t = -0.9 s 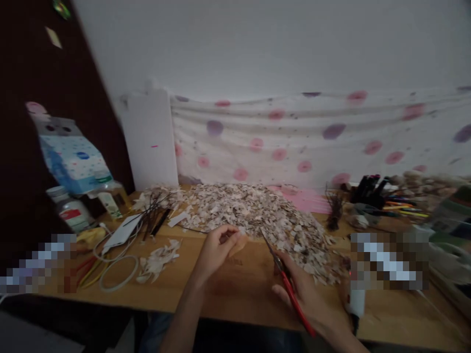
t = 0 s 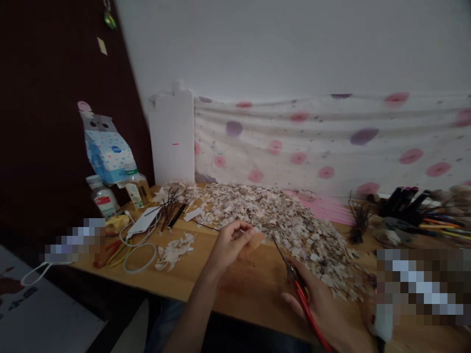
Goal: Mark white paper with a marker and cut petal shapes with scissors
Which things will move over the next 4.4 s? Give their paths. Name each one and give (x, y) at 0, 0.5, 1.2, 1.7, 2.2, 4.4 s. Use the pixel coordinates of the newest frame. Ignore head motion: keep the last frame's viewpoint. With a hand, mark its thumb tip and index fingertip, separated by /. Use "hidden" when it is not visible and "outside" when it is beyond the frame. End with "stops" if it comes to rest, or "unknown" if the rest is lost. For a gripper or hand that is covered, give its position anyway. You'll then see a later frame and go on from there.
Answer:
small strip of white paper: (255, 238) (249, 260) (249, 237) (235, 262) stops
left hand: (254, 230)/(253, 233) (251, 256)/(251, 259) (247, 235)/(248, 236) (229, 240)/(230, 241) (146, 227)/(136, 227) (154, 221)/(150, 223)

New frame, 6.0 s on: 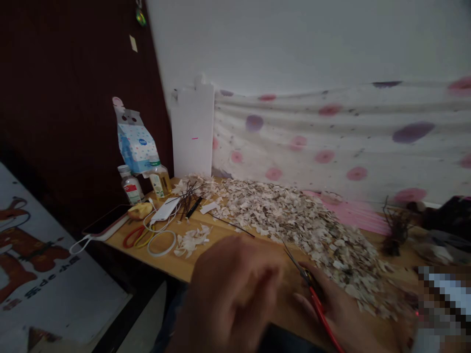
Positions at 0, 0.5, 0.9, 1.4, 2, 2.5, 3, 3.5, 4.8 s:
red-handled scissors: (308, 280) (308, 282) (307, 284) (317, 282) (316, 293) stops
small strip of white paper: (252, 258) (254, 258) (259, 258) (273, 248) (287, 245) (289, 249) (287, 247) (284, 246) (291, 250)
left hand: (261, 266)/(266, 262) (254, 254)/(252, 252) (262, 260)/(258, 262) (275, 242)/(274, 241) (284, 246)/(290, 252) (285, 247)/(290, 253) (283, 246)/(287, 253) (282, 246)/(288, 251) (289, 247)/(293, 256)
right hand: (298, 290)/(300, 266) (297, 290)/(299, 266) (297, 292)/(299, 267) (300, 309)/(307, 263) (297, 322)/(303, 268) (296, 317)/(305, 272) (296, 311)/(305, 274) (297, 316)/(306, 273) (299, 321)/(303, 273)

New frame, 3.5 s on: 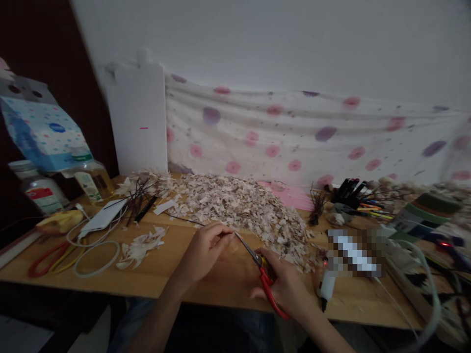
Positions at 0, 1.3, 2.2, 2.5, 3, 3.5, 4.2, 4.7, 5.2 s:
red-handled scissors: (261, 265) (261, 267) (261, 264) (260, 264) (262, 267) (276, 280) (283, 288) (279, 282) (272, 275)
small strip of white paper: (233, 233) (239, 236) (238, 233) (237, 233) (243, 236) (258, 242) (266, 247) (259, 243) (250, 240)
left hand: (232, 234)/(237, 237) (237, 234)/(242, 241) (236, 234)/(239, 240) (234, 233)/(238, 239) (241, 239)/(242, 240) (257, 246)/(252, 248) (263, 249)/(259, 248) (255, 243)/(257, 245) (247, 241)/(249, 243)
right hand: (245, 292)/(255, 253) (246, 297)/(252, 253) (245, 290)/(253, 257) (245, 293)/(254, 258) (245, 304)/(257, 262) (256, 310)/(272, 275) (265, 310)/(281, 285) (257, 311)/(271, 273) (254, 310)/(264, 268)

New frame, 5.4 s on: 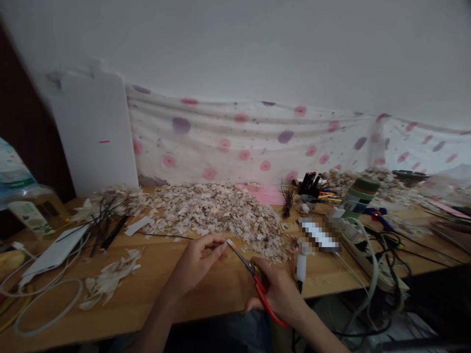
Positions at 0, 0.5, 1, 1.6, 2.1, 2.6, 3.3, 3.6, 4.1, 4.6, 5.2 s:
red-handled scissors: (254, 272) (255, 273) (254, 271) (255, 271) (254, 272) (255, 271) (255, 272) (255, 272) (255, 272) (254, 271) (271, 257)
small strip of white paper: (229, 243) (228, 242) (225, 238) (227, 238) (228, 240) (227, 238) (225, 239) (226, 239) (224, 238) (221, 239) (243, 249)
left hand: (226, 244)/(230, 246) (226, 242)/(232, 245) (222, 237)/(227, 242) (225, 238)/(229, 240) (226, 240)/(232, 242) (224, 239)/(230, 243) (224, 240)/(229, 244) (223, 240)/(228, 244) (222, 240)/(228, 243) (219, 237)/(224, 243) (240, 249)/(245, 254)
right hand: (240, 308)/(247, 267) (240, 310)/(247, 266) (239, 316)/(247, 262) (239, 303)/(247, 261) (240, 300)/(247, 261) (240, 298)/(248, 261) (241, 297)/(247, 261) (241, 297)/(249, 261) (242, 296)/(248, 261) (244, 303)/(248, 259) (253, 266)/(256, 252)

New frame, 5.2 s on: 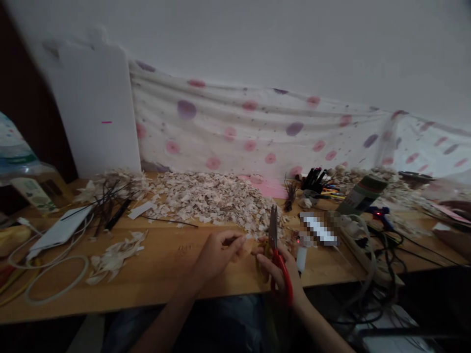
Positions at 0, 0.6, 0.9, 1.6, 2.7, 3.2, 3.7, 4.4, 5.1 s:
red-handled scissors: (274, 247) (276, 250) (265, 253) (258, 262) stops
small strip of white paper: (247, 238) (257, 247) (237, 228) (231, 228) (233, 234) (233, 231) (233, 230) (232, 230) (225, 226)
left hand: (245, 237)/(248, 243) (258, 252)/(261, 253) (237, 230)/(238, 234) (229, 227)/(229, 231) (233, 236)/(235, 240) (231, 235)/(235, 238) (231, 236)/(235, 238) (232, 235)/(235, 242) (221, 220)/(224, 226)
right hand: (257, 255)/(258, 242) (259, 251)/(257, 240) (258, 271)/(252, 243) (242, 289)/(250, 246) (242, 281)/(249, 254) (242, 281)/(249, 255) (243, 280)/(250, 254) (243, 281)/(250, 253) (243, 284)/(251, 244)

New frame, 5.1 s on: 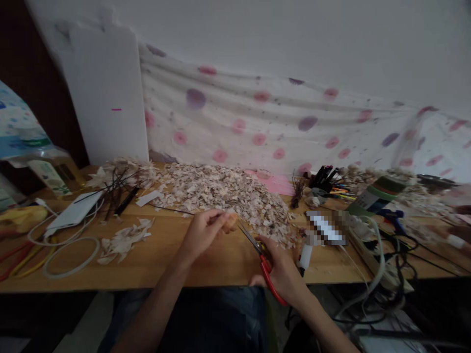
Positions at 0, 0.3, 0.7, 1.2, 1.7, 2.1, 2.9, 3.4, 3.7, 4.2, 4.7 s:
small strip of white paper: (231, 219) (223, 223) (225, 216) (238, 220) (241, 227) (241, 227) (239, 225) (234, 218) (241, 223) stops
left hand: (228, 212)/(230, 218) (227, 218)/(221, 227) (230, 219)/(227, 221) (236, 225)/(238, 232) (235, 230)/(241, 236) (236, 230)/(241, 238) (237, 228)/(238, 236) (232, 222)/(233, 227) (239, 227)/(240, 233) stops
right hand: (246, 276)/(256, 238) (245, 274)/(256, 238) (247, 269)/(256, 239) (245, 285)/(249, 246) (244, 284)/(250, 246) (243, 281)/(250, 249) (243, 286)/(252, 251) (245, 291)/(251, 245) (245, 286)/(252, 245) (244, 288)/(253, 247) (244, 280)/(254, 245)

